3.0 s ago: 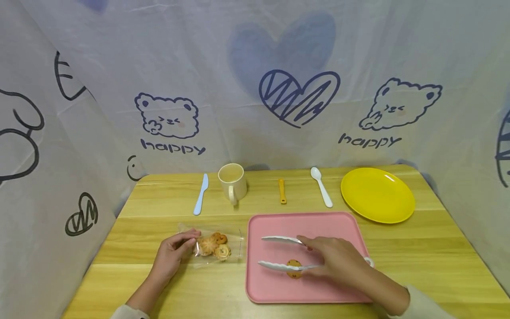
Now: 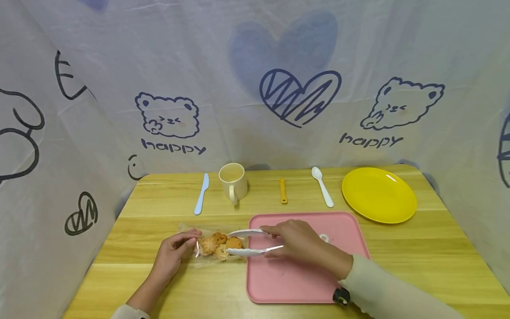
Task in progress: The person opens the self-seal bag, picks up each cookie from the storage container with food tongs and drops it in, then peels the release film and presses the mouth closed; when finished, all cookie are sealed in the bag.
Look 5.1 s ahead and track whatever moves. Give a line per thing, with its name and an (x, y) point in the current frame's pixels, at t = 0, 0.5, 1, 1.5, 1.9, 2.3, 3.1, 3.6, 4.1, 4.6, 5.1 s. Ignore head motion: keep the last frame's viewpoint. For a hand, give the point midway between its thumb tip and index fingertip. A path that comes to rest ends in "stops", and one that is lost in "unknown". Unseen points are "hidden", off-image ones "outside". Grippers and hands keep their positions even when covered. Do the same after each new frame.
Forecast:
white-tipped metal food tongs: (269, 241) (252, 238) (244, 238) (253, 239) (269, 242) (303, 246) (392, 261) (430, 276) (437, 280) (442, 279) (444, 279)
round golden-brown cookie: (234, 245) (218, 241) (210, 240) stops
right hand: (260, 238) (244, 235) (237, 234) (245, 236) (262, 237) (290, 238) (371, 240) (417, 255) (426, 261) (428, 259) (349, 230)

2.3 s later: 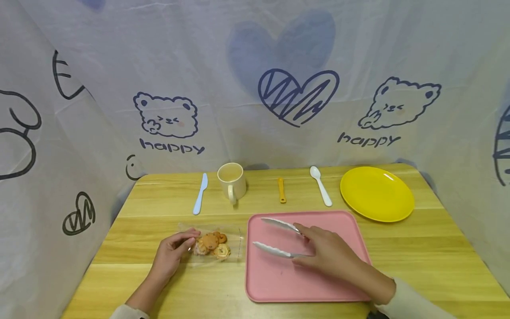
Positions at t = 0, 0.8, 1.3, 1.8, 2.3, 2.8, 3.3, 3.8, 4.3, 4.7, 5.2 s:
white-tipped metal food tongs: (301, 245) (390, 259) (427, 274) (434, 278) (439, 277) stops
left hand: (198, 232) (198, 233) (198, 232) (198, 232) (201, 234) (205, 234) (219, 223) (238, 223) (234, 221) stops
right hand: (289, 237) (370, 238) (414, 253) (423, 259) (426, 258) (347, 229) (255, 223) (239, 222) (237, 221) (233, 222) (232, 220)

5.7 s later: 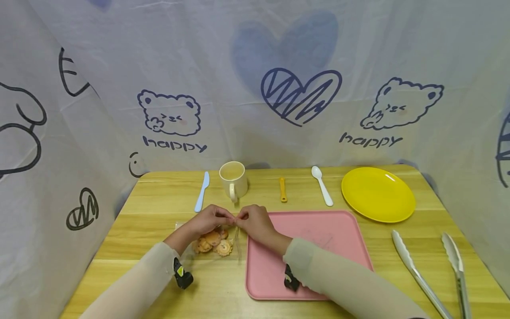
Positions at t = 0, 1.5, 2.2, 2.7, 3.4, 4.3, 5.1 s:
thin clear release film strip: hidden hidden hidden (235, 233) (227, 258) (235, 285) (254, 313)
right hand: (234, 218) (234, 219) (235, 219) (233, 223) (239, 249) (243, 305) (256, 296)

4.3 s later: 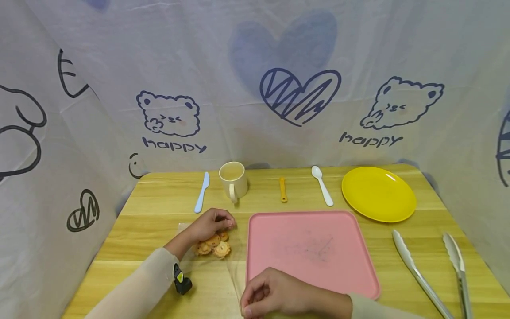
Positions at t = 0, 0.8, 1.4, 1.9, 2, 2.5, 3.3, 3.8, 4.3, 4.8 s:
thin clear release film strip: (235, 285) (254, 314) (322, 277) (388, 256) (389, 258) (386, 262) stops
right hand: (243, 306) (256, 297) (319, 243) (377, 234) (379, 234) (379, 234) (381, 231) (382, 229) (352, 223) (249, 246)

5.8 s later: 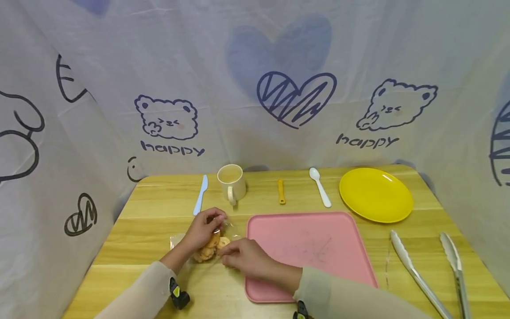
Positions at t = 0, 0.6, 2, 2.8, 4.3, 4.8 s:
clear self-seal bag of cookies: (207, 247) (213, 227) (215, 232) (215, 232) (216, 239) (213, 243)
left hand: (226, 214) (193, 201) (186, 218) (189, 215) (197, 216) (211, 224)
right hand: (221, 252) (226, 224) (234, 211) (233, 208) (220, 217) (215, 224)

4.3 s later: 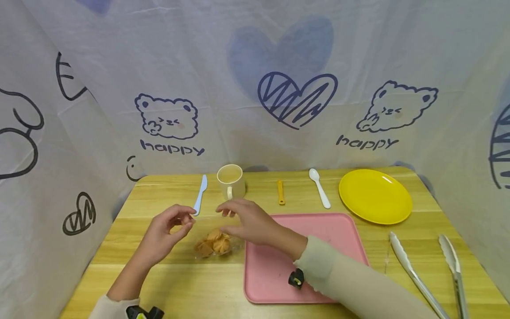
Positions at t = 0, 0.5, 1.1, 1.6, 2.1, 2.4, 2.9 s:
clear self-seal bag of cookies: (215, 239) (213, 244) (214, 243) (215, 243) (211, 268) (215, 264) (217, 259)
round golden-brown cookie: hidden hidden hidden hidden (198, 294) (203, 288) (206, 279)
left hand: (197, 216) (211, 224) (201, 225) (192, 225) (189, 232) (202, 227) (214, 233)
right hand: (219, 217) (215, 224) (225, 224) (230, 226) (228, 233) (233, 227) (230, 238)

